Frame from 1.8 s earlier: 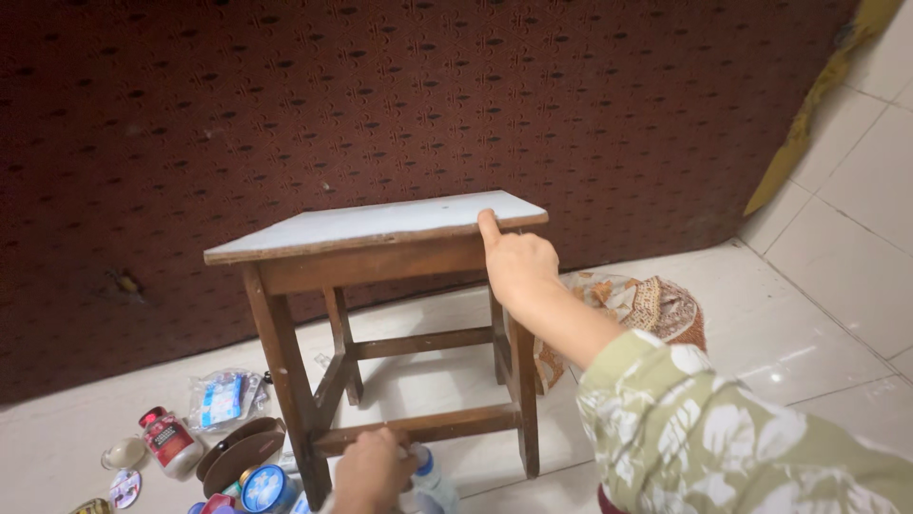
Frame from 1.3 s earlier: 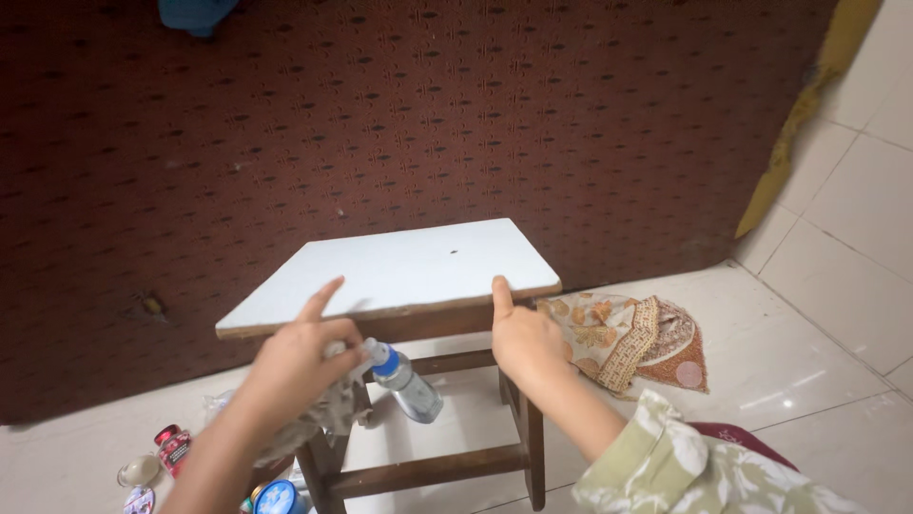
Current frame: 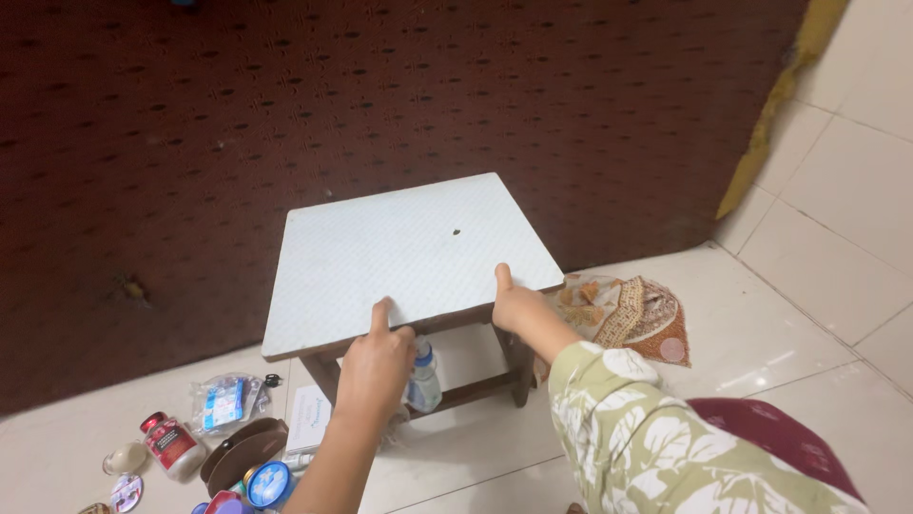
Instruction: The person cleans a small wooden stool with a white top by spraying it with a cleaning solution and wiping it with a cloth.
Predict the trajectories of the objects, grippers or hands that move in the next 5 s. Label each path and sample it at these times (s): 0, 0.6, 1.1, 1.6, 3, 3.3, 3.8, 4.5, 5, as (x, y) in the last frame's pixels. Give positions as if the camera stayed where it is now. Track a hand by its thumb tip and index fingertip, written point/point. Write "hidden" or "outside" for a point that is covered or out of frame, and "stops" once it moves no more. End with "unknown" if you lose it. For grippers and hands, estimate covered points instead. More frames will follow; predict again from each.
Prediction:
wooden stool with white top: (408, 283) (404, 275) (412, 273) (412, 273) (405, 286) (402, 280) (395, 282) (405, 261) (401, 263)
clear spray bottle with blue collar: (422, 380) (407, 377) (300, 467) (319, 446) (310, 436) stops
grey-white patterned cleaning cloth: (391, 425) (357, 423) outside (274, 508) (422, 405) (421, 378) (411, 388) (399, 358) (423, 359)
left hand: (408, 350)/(403, 349) (391, 344)/(390, 339) (273, 418)/(272, 420) (288, 421)/(284, 429) (373, 337)/(383, 341) (358, 307)/(387, 312) (341, 303)/(377, 315) (343, 270)/(373, 286) (353, 284)/(393, 289)
right hand: (512, 307)/(505, 263) (509, 305)/(488, 266) (397, 397)/(360, 396) (388, 413)/(363, 418) (519, 335)/(506, 320) (544, 308)/(522, 273) (505, 307)/(494, 254) (502, 284)/(497, 225) (484, 289)/(477, 234)

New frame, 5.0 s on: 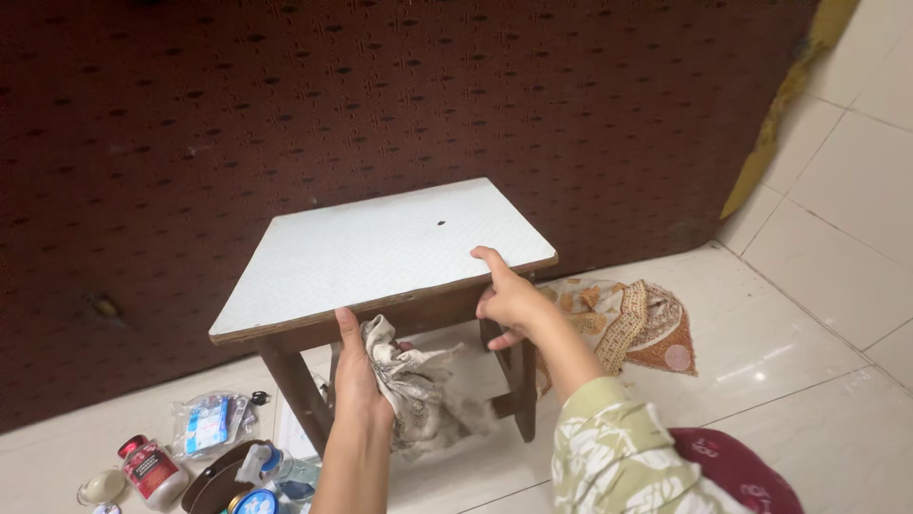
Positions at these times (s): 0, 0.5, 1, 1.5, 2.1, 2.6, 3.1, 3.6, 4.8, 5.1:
grey-white patterned cleaning cloth: (417, 393) (397, 363) (383, 432) (486, 392) (470, 403) (484, 403) (428, 418) (363, 434) (393, 468) (501, 393)
left hand: (337, 310)/(382, 315) (332, 265)/(372, 283) (365, 402)/(342, 374) (502, 434)/(504, 400) (474, 438)/(479, 400) (493, 429)/(489, 394) (461, 444)/(457, 406) (388, 449)/(386, 432) (374, 452)/(379, 417) (520, 411)/(511, 384)
right hand: (482, 313)/(474, 252) (506, 305)/(476, 229) (502, 285)/(481, 223) (488, 298)/(490, 220) (495, 284)/(489, 215) (488, 276)/(487, 215) (490, 274)/(487, 214) stops

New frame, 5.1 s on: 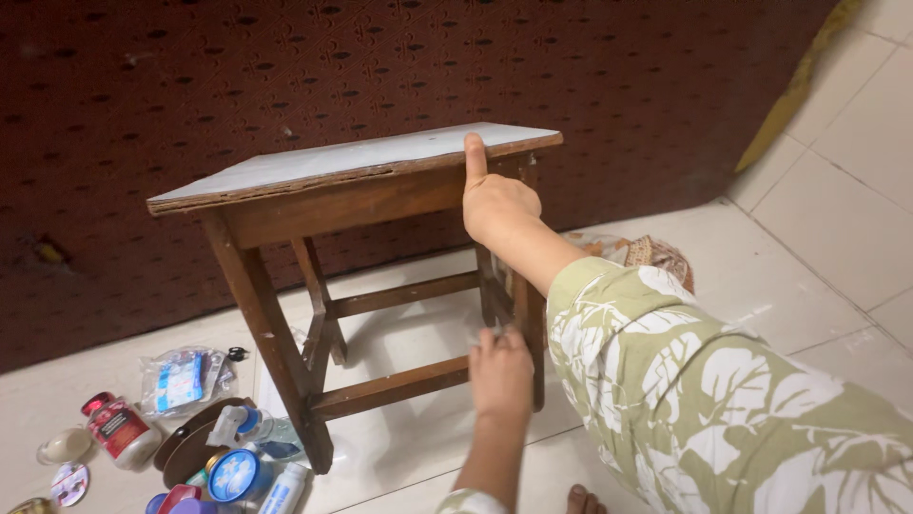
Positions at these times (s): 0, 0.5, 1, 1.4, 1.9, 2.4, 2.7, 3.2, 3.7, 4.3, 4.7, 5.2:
wooden stool with white top: (371, 204) (369, 198) (360, 200) (372, 194) (387, 221) (380, 217) (389, 229) (394, 246) (397, 213) (407, 228) (422, 220) (439, 244)
grey-white patterned cleaning cloth: (494, 337) (518, 342) (507, 364) (328, 442) (127, 342) (38, 395) outside hidden hidden hidden hidden hidden
left hand: (514, 357)/(505, 328) (516, 378)/(512, 332) (464, 385)/(481, 349) (320, 414)/(316, 399) (109, 237)/(183, 264) (174, 262)/(209, 273) (183, 343)/(183, 332) (197, 386)/(233, 264) (238, 367)/(275, 266) (397, 419)/(353, 335) (458, 260)/(409, 246) (282, 221)/(265, 247)
right hand: (488, 196)/(484, 131) (487, 190)/(484, 126) (483, 196)/(483, 130) (484, 183)/(482, 122) (492, 242)/(500, 167) (505, 260)/(497, 182) (529, 278)/(527, 200) (533, 296)/(533, 217) (539, 235)/(537, 171) (537, 192)/(494, 169) (530, 197)/(483, 181) (552, 209)/(533, 221)

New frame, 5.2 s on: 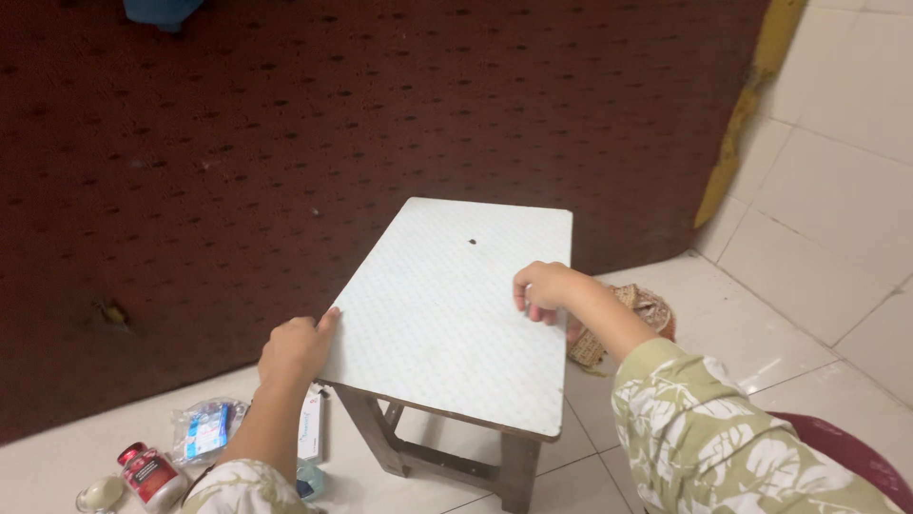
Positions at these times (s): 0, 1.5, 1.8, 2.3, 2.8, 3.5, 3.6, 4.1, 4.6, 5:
wooden stool with white top: (454, 326) (417, 340) (410, 335) (418, 305) (425, 285) (402, 281) (404, 279) (409, 271) stops
left hand: (333, 313)/(315, 331) (420, 422)/(383, 358) (365, 436)/(399, 364) (360, 327)/(398, 277) (394, 287)/(397, 218) outside/(312, 497) outside/(318, 512) outside/(337, 500) outside (265, 487)/(260, 479)
right hand: (536, 300)/(523, 307) (525, 268)/(541, 245) (527, 299)/(543, 261) (538, 289)/(541, 202) (519, 278)/(486, 218) (507, 262)/(483, 223) (503, 257)/(482, 215) (501, 230)/(505, 213) (504, 236)/(502, 207) (513, 247)/(504, 195)

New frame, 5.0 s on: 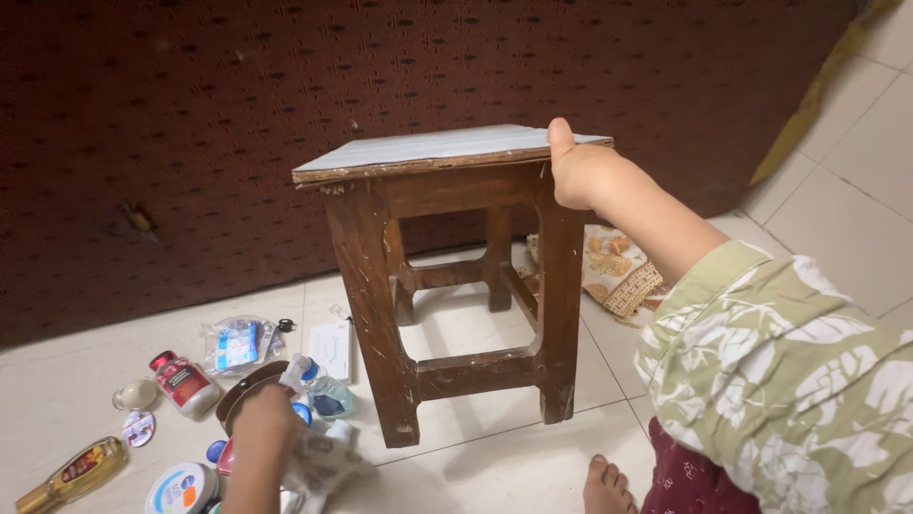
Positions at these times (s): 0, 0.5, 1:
wooden stool with white top: (456, 193) (482, 185) (456, 207)
grey-white patterned cleaning cloth: (321, 460) (438, 212) (417, 223)
left hand: (284, 411)/(279, 404) (373, 182)/(348, 175) (393, 240)/(385, 206)
right hand: (572, 174)/(566, 115) (570, 195)/(555, 143) (546, 196)/(538, 154)

